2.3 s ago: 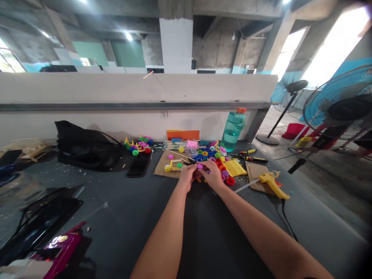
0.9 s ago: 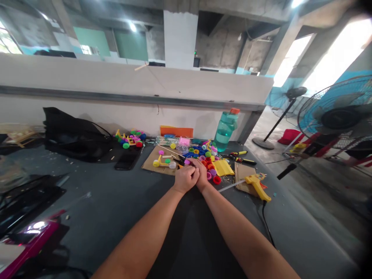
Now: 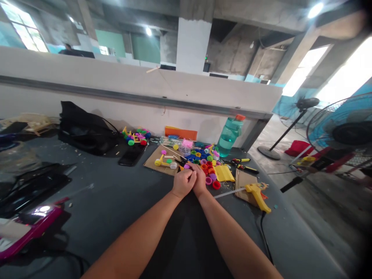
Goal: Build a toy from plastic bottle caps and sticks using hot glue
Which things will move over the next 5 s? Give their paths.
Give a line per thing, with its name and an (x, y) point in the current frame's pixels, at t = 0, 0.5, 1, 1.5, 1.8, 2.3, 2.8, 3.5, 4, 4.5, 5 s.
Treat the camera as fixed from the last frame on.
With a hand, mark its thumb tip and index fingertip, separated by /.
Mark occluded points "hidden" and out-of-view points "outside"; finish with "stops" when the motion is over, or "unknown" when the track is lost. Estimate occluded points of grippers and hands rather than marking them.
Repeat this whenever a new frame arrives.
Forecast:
left hand: (195, 172)/(193, 181) (186, 166)/(187, 174) (178, 165)/(178, 170) (179, 163)/(177, 171) (180, 165)/(179, 172) (180, 164)/(180, 171) (180, 165)/(180, 171) (181, 165)/(182, 167) (181, 166)/(181, 171) stops
right hand: (192, 171)/(187, 164) (186, 172)/(183, 166) (183, 165)/(183, 162) (181, 168)/(180, 164) (182, 169)/(181, 164) (183, 166)/(183, 165) (184, 166)/(183, 168) (182, 169)/(182, 163) stops

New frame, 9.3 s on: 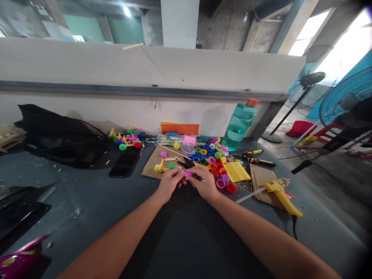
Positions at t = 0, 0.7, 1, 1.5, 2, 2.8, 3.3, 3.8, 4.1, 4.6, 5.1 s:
right hand: (187, 177)/(185, 171) (187, 176)/(186, 171) (187, 177)/(186, 170) (187, 177)/(186, 171) (188, 176)/(187, 172) (188, 177)/(186, 172) (188, 175)/(187, 171) (191, 172)/(190, 176) (190, 173)/(189, 179) (190, 175)/(187, 170) (188, 175)/(187, 171)

